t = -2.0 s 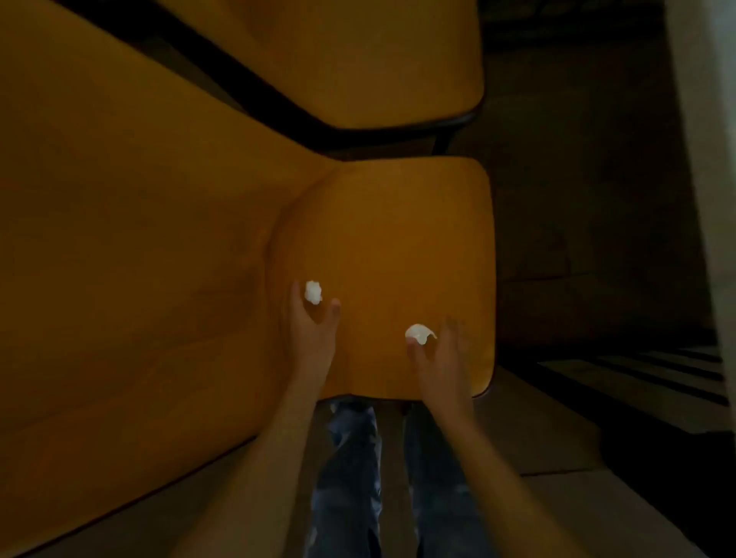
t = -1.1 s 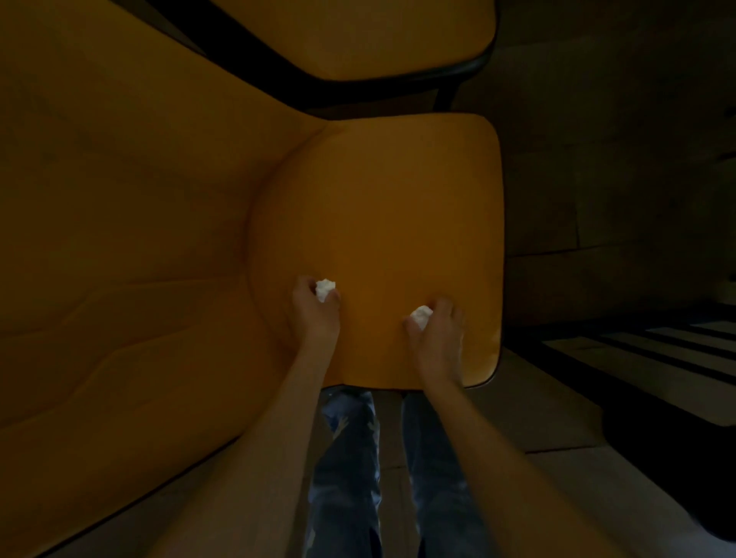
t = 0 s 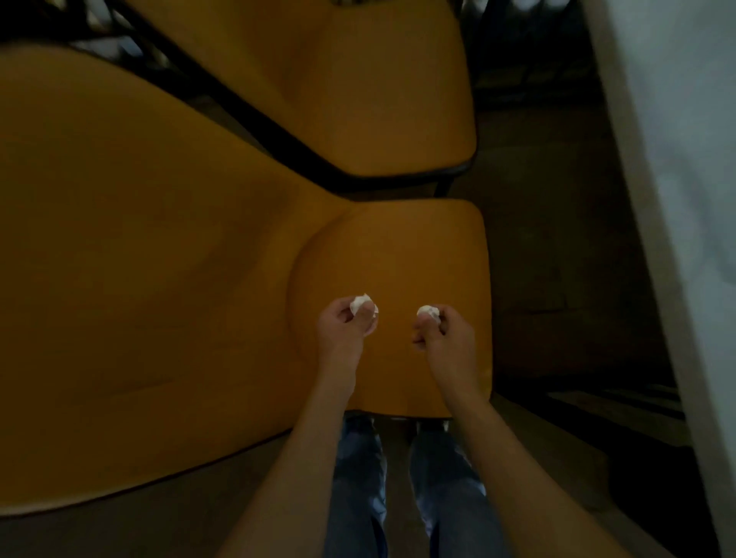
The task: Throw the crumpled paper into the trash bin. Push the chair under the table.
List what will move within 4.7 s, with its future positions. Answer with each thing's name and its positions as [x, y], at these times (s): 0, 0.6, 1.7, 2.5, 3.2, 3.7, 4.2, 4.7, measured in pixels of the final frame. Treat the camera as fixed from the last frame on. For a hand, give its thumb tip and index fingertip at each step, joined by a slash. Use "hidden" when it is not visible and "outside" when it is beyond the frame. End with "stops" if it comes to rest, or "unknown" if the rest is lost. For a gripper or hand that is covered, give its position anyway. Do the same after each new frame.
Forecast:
crumpled white paper: [363, 306] [415, 327] outside outside [731, 545] hidden hidden hidden
crumpled white paper: [428, 313] [572, 357] outside outside outside hidden hidden hidden
left hand: [371, 303]/[368, 298] [440, 321]/[430, 313] outside outside [735, 543]/[721, 534] outside outside unknown
right hand: [423, 309]/[418, 312] [562, 346]/[544, 337] outside outside outside outside outside unknown

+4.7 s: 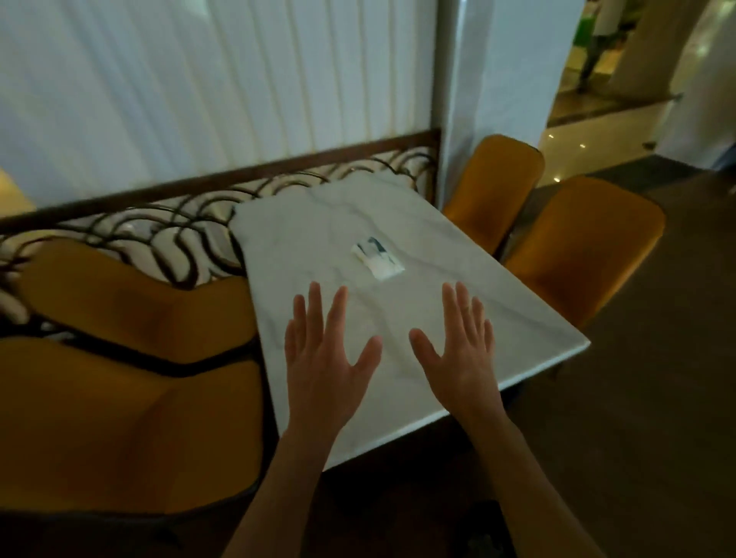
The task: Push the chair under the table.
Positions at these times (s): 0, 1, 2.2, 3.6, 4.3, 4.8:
orange padded chair: [127, 431] [127, 431] [127, 431] [127, 431] [127, 431] [146, 431]
left hand: [376, 334]/[338, 286] outside outside outside/[14, 245] outside/[45, 323] [3, 351]/[28, 345]
right hand: [412, 326]/[448, 280] outside outside outside/[18, 292] outside outside

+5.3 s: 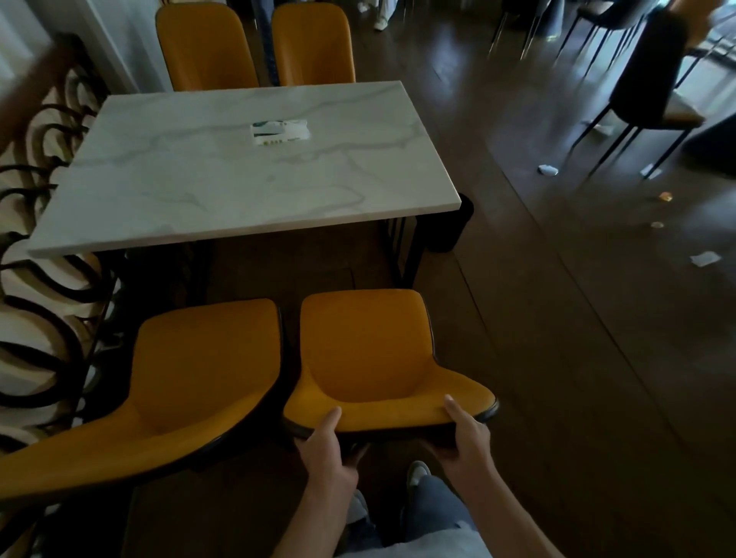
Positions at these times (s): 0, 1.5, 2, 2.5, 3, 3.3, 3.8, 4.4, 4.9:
orange padded chair: [374, 370] [371, 260] [362, 245] [360, 243] [362, 241] [361, 238] [363, 236] [338, 249] [338, 249]
left hand: [345, 408]/[312, 409] [347, 254]/[326, 273] [336, 235]/[317, 247] [331, 222]/[309, 239] [330, 212]/[309, 227] [330, 206]/[311, 224] [332, 203]/[292, 214] [303, 197]/[259, 169] [58, 328]/outside
right hand: [439, 399]/[445, 403] [418, 254]/[428, 260] [404, 221]/[412, 229] [397, 214]/[407, 216] [394, 201]/[403, 214] [395, 199]/[403, 209] [399, 197]/[424, 197] [349, 185]/[370, 150] [114, 279]/[116, 218]

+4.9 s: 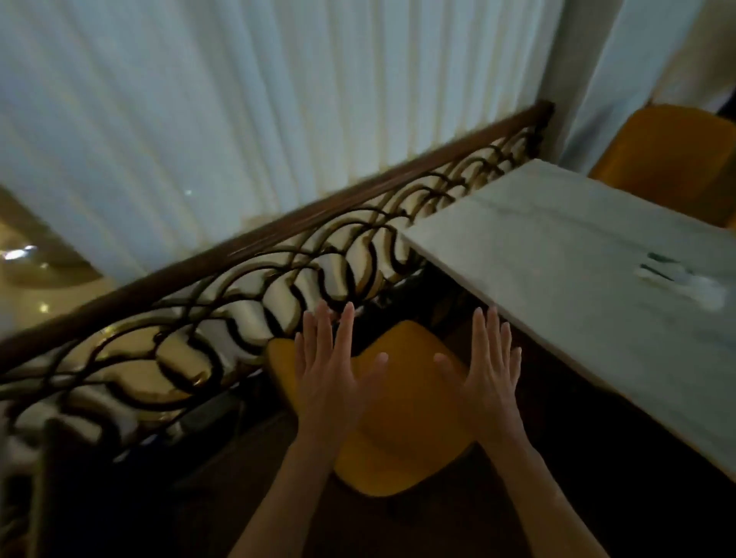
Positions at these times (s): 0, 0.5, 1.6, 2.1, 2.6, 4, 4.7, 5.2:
orange padded chair: [391, 414] [391, 414] [391, 414] [391, 414] [391, 414] [407, 376] [453, 354] [465, 348]
left hand: [384, 352]/[345, 304] [111, 394]/[46, 366] [290, 258]/[283, 228] [324, 287]/[335, 252] [304, 345]/[289, 320] [342, 320]/[337, 313] [408, 292]/[398, 288] [434, 275]/[421, 275]
right hand: [438, 353]/[481, 308] [156, 370]/[183, 309] [317, 269]/[360, 252] [357, 323]/[414, 328] [350, 430]/[400, 471] [385, 387]/[395, 398] [469, 343]/[480, 359] [497, 320]/[509, 338]

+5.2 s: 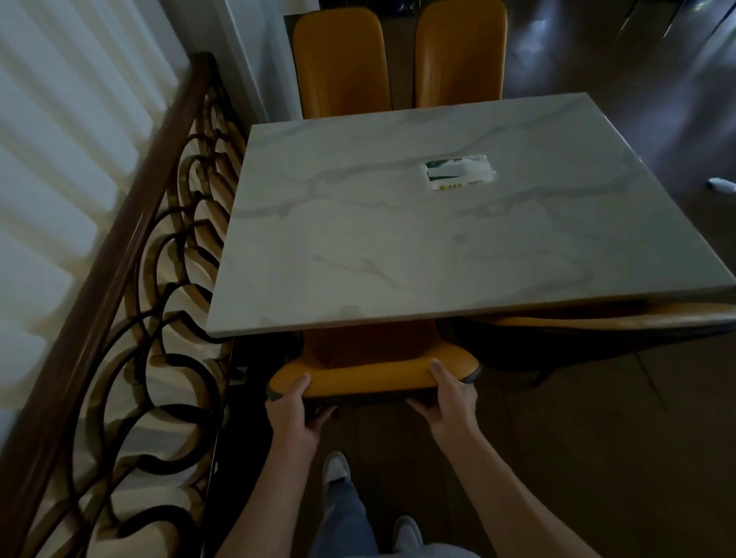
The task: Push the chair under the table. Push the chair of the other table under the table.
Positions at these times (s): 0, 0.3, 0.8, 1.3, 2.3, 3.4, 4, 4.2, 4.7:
orange padded chair: [373, 366] [372, 359] [374, 347] [374, 346] [375, 335] stops
left hand: [312, 376]/[291, 381] [308, 358]/[288, 365] [312, 334]/[294, 342] [311, 333]/[292, 339] [318, 349]/[267, 310] outside outside outside outside
right hand: [427, 364]/[443, 363] [422, 349]/[437, 349] [419, 322]/[431, 325] [417, 320]/[425, 325] [430, 333]/[470, 285] outside outside outside outside

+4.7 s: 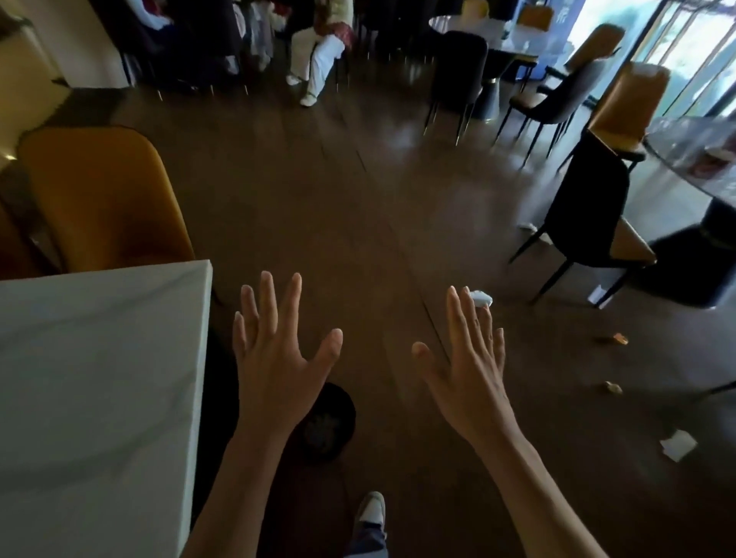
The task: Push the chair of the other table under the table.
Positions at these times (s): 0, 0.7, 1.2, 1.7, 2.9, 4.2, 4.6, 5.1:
left hand: [337, 327]/[294, 273] [350, 119]/[318, 96] [277, 79]/[244, 64] [180, 40]/[143, 28] outside [110, 125]/[150, 144] [109, 132]/[140, 148] [107, 138]/[133, 154]
right hand: [421, 343]/[459, 286] [386, 120]/[396, 98] [304, 72]/[304, 53] [199, 29]/[189, 12] outside [44, 137]/[44, 156] [48, 140]/[53, 147] [46, 140]/[46, 148]

